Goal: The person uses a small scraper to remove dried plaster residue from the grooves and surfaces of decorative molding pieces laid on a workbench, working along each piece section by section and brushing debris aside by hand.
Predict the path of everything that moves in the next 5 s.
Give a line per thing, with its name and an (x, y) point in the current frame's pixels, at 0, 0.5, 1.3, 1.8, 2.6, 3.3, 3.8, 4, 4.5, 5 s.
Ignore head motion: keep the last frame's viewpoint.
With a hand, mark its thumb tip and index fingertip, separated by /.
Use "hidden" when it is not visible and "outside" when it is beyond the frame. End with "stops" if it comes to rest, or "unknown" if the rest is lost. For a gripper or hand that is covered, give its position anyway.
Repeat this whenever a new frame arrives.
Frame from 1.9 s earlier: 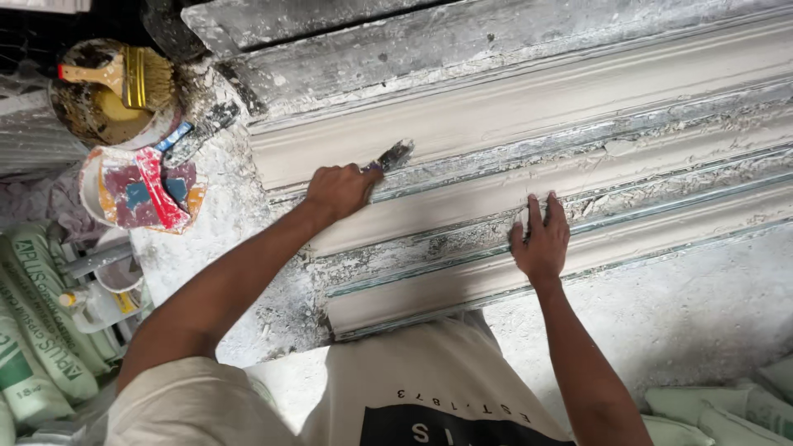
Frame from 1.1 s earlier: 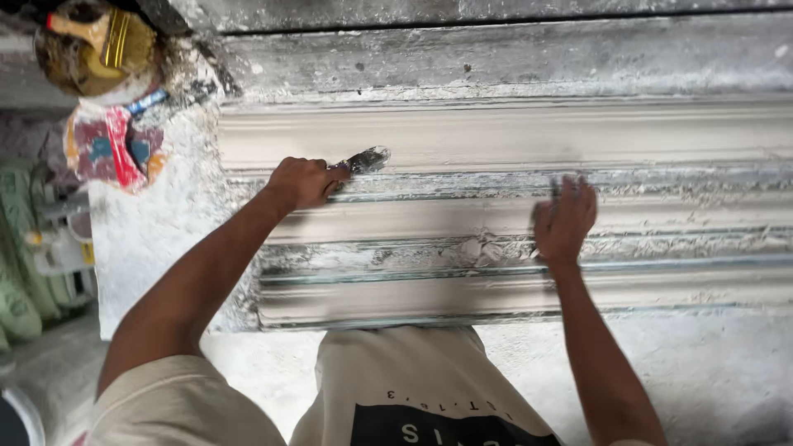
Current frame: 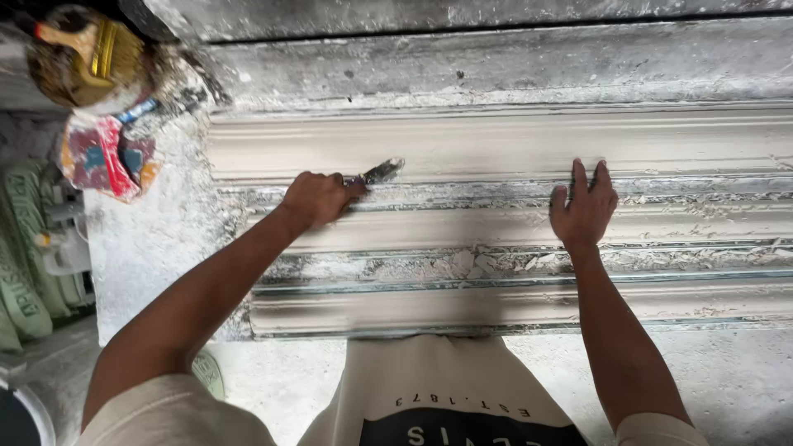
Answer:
small metal scraper with dark handle: (370, 176) (337, 177) (391, 179) (405, 178) (410, 178) (423, 174) (436, 176) (399, 177) (461, 177) (494, 175)
left hand: (342, 203)/(353, 188) (347, 210)/(355, 193) (375, 207)/(386, 191) (378, 203)/(391, 187) (383, 198)/(396, 187) (392, 197)/(402, 190) (404, 195)/(417, 186) (402, 205)/(418, 190) (437, 198)/(447, 191) (468, 200)/(476, 191)

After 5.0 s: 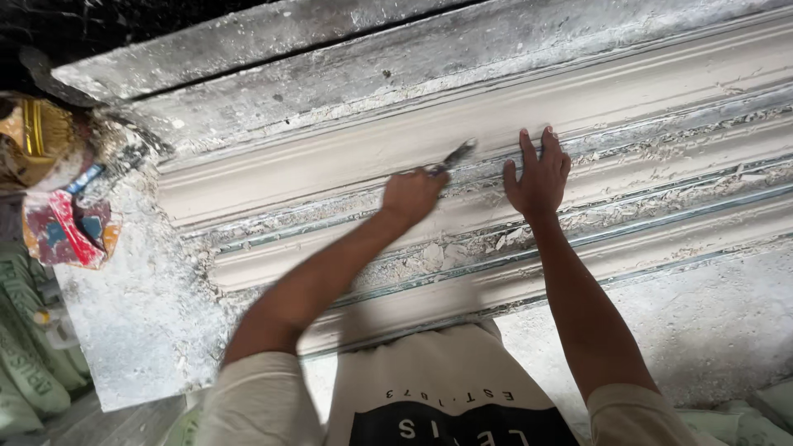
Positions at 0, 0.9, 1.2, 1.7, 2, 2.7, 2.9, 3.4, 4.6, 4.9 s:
small metal scraper with dark handle: (449, 162) (416, 164) (463, 157) (502, 149) (587, 123) (588, 124) (546, 133) (585, 124) (658, 101) (671, 93)
left hand: (429, 192)/(435, 182) (416, 191)/(423, 175) (457, 188)/(469, 169) (492, 183)/(504, 162) (573, 154)/(573, 144) (556, 153)/(567, 140) (547, 156)/(551, 143) (563, 158)/(572, 144) (646, 124)/(651, 113) (644, 123)/(658, 97)
right hand: (508, 161)/(522, 129) (643, 120)/(673, 86) (670, 111)/(699, 84) (692, 112)/(714, 86) (711, 106)/(734, 81) (711, 112)/(727, 90) (693, 116)/(714, 92) outside outside outside

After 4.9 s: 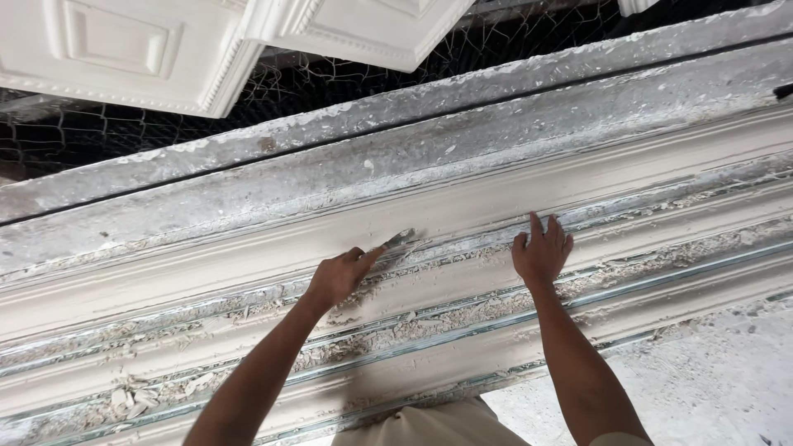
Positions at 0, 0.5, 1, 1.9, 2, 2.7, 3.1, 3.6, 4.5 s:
small metal scraper with dark handle: (388, 245) (373, 238) (370, 241) (366, 259) (391, 253) (441, 243) (471, 236) (478, 233) (512, 220)
left hand: (367, 269)/(377, 248) (366, 260)/(360, 241) (376, 257)/(370, 243) (368, 276)/(379, 262) (387, 268)/(418, 257) (423, 263)/(434, 253) (451, 256)/(461, 245) (461, 256)/(467, 244) (497, 239)/(501, 232)
right hand: (522, 231)/(534, 208) (526, 242)/(534, 219) (509, 240)/(519, 213) (592, 218)/(602, 194) (593, 219)/(604, 195) (594, 221)/(605, 196) (592, 219)/(604, 193) (591, 217)/(602, 191) (581, 225)/(596, 196)

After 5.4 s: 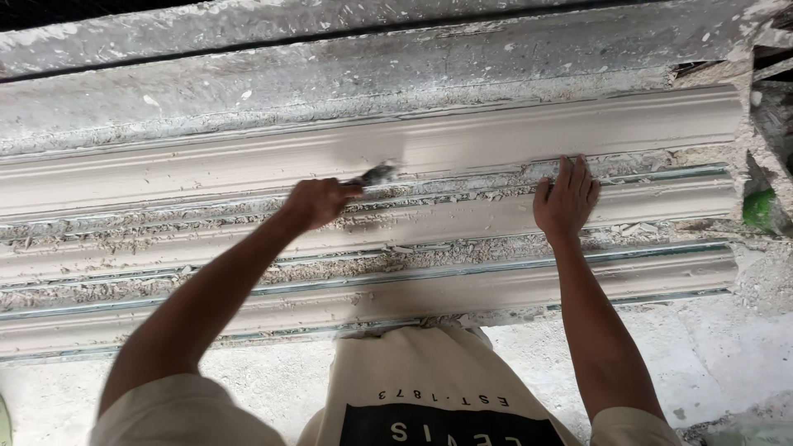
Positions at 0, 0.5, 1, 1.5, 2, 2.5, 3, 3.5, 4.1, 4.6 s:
small metal scraper with dark handle: (365, 180) (372, 179) (370, 180) (384, 179) (423, 178) (476, 169) (471, 168) (443, 171) (522, 171) (477, 172)
left hand: (347, 197)/(358, 192) (366, 196)/(375, 189) (368, 197)/(375, 190) (388, 196)/(396, 191) (420, 200)/(430, 189) (445, 189)/(455, 183) (447, 185)/(457, 180) (446, 188)/(450, 185) (494, 181)/(502, 179) (464, 189)/(471, 185)
right hand: (544, 174)/(566, 148) (543, 178)/(566, 151) (543, 177)/(564, 151) (542, 178)/(563, 153) (547, 178)/(567, 151) (542, 180)/(569, 151) (667, 162)/(707, 135) (681, 159)/(705, 131) (683, 160)/(705, 133) (678, 167)/(705, 140)

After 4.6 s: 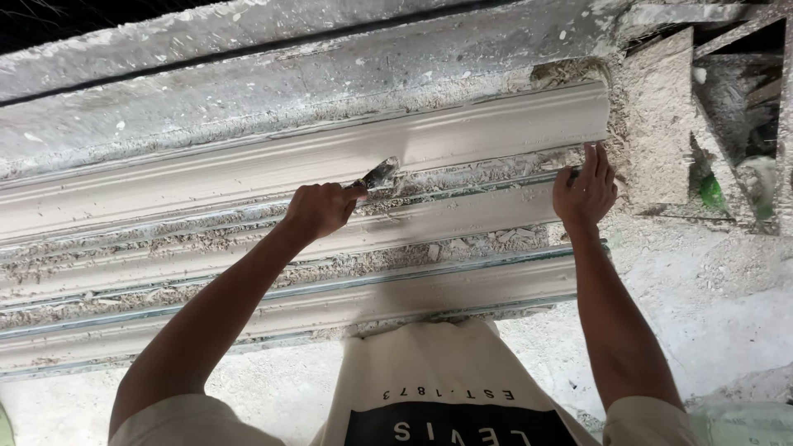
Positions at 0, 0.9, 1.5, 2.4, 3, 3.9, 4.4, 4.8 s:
small metal scraper with dark handle: (369, 181) (374, 176) (427, 181) (446, 184) (400, 187) (579, 152) (490, 188) (315, 254)
left hand: (356, 199)/(366, 194) (362, 199)/(371, 192) (402, 200)/(413, 192) (419, 205)/(431, 202) (398, 207)/(406, 201) (568, 178)/(569, 173) (476, 219)/(491, 197) (329, 282)/(299, 263)
right hand: (569, 163)/(592, 134) (579, 159)/(608, 127) (579, 159)/(608, 127) (581, 164)/(608, 134) (582, 164)/(613, 132) (581, 159)/(625, 123) (583, 161)/(611, 127) (550, 165)/(551, 139)

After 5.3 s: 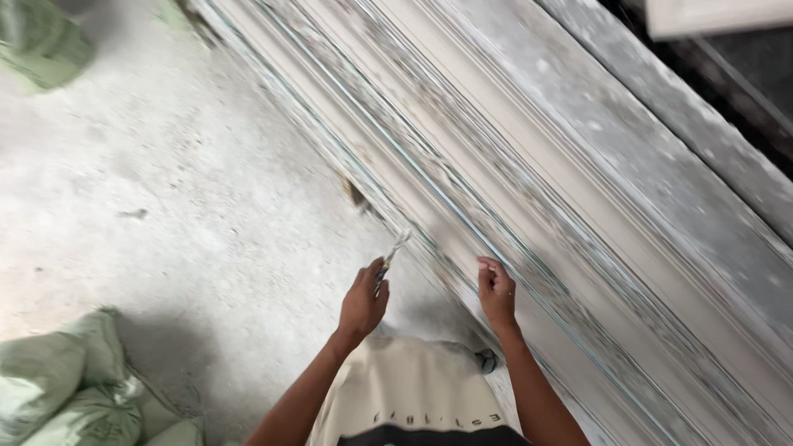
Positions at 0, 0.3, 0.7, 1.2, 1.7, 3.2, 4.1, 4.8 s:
small metal scraper with dark handle: (388, 259) (289, 219) (283, 116) (304, 45) outside outside outside outside
left hand: (383, 284)/(378, 260) (295, 236)/(283, 220) (282, 134)/(282, 126) (289, 34)/(297, 38) outside outside outside outside
right hand: (483, 262)/(479, 256) (410, 208)/(407, 202) (327, 144)/(333, 123) (304, 59)/(315, 42) outside outside outside outside

